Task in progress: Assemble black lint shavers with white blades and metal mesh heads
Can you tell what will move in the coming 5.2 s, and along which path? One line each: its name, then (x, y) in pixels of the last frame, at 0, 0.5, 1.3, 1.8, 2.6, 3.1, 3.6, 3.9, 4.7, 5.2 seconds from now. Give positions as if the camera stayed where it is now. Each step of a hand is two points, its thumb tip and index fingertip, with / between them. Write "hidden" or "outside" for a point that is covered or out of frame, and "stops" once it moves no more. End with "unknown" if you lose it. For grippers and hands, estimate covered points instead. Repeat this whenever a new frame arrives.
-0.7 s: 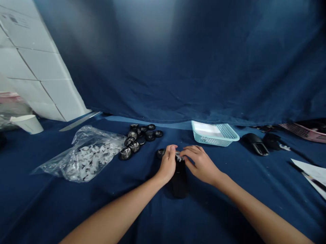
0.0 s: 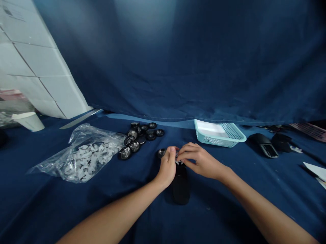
left hand: (172, 147)/(180, 151) (173, 148)/(181, 152) (174, 149)/(180, 150) (173, 149)/(179, 150) (174, 150)/(179, 149) (173, 149)/(178, 149) (174, 149)/(179, 149) (174, 149)/(179, 150) (176, 160)/(177, 155) (176, 159)/(177, 154)
right hand: (183, 160)/(173, 161) (182, 160)/(172, 160) (181, 158)/(179, 163) (180, 158)/(176, 161) (188, 156)/(177, 157) (185, 158)/(178, 156) (184, 160)/(178, 158) (183, 160)/(178, 158) (182, 161)/(177, 159) (181, 161)/(178, 160)

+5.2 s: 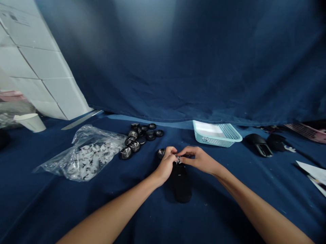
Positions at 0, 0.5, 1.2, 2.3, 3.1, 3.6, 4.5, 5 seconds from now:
black lint shaver body: (181, 180) (183, 183) (185, 181) (188, 169) (197, 168) stops
white plastic blade rotor: (178, 160) (178, 162) (182, 160) (191, 150) (189, 150) stops
left hand: (175, 158)/(176, 153) (175, 157)/(177, 153) (179, 161)/(185, 160) (188, 149)/(193, 149) (187, 148)/(192, 150) (185, 150)/(190, 150) (184, 147)/(190, 150) (182, 148)/(191, 151)
right hand: (180, 160)/(177, 159) (182, 164)/(179, 162) (179, 174)/(183, 152) (188, 161)/(187, 150) (195, 152)/(188, 148) stops

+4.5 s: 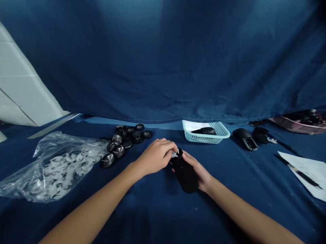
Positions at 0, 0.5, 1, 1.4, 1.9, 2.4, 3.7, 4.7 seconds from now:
left hand: (171, 151)/(177, 154) (169, 151)/(179, 155) (173, 153)/(178, 152) (172, 155)/(177, 155) (164, 152)/(174, 158) (164, 151)/(175, 153) (174, 156)/(179, 153) (168, 155)/(182, 151)

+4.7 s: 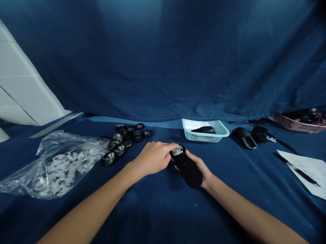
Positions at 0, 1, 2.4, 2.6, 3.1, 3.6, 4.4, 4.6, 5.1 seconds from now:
white plastic blade rotor: (177, 151) (181, 157) (180, 151) (180, 152) (178, 152) (178, 157) (178, 153) (181, 156) (179, 157)
left hand: (167, 153)/(182, 149) (179, 162)/(189, 143) (185, 168)/(185, 142) (188, 171)/(187, 141) (185, 164)/(184, 141) (176, 156)/(179, 149) (175, 168)/(188, 155) (173, 167)/(184, 153) (184, 174)/(185, 151)
right hand: (184, 151)/(177, 149) (187, 151)/(180, 153) (187, 150)/(178, 152) (187, 151)/(178, 152) (186, 152)/(177, 152) (183, 155)/(177, 154) stops

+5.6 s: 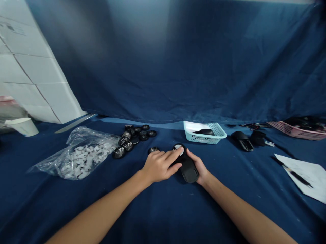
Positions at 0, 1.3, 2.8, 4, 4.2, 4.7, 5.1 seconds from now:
left hand: (180, 164)/(183, 150) (182, 171)/(183, 154) (180, 171)/(182, 154) (178, 169)/(179, 149) (177, 167)/(177, 145) (177, 164)/(176, 143) (177, 164)/(176, 144)

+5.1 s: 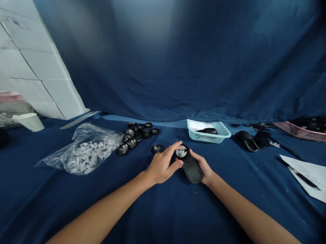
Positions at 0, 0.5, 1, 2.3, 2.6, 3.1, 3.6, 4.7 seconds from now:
left hand: (182, 162)/(181, 142) (185, 168)/(185, 147) (182, 167)/(184, 147) (186, 175)/(188, 152) (184, 171)/(185, 152) (116, 132)/(124, 131) (104, 147)/(104, 142) (157, 135)/(158, 137)

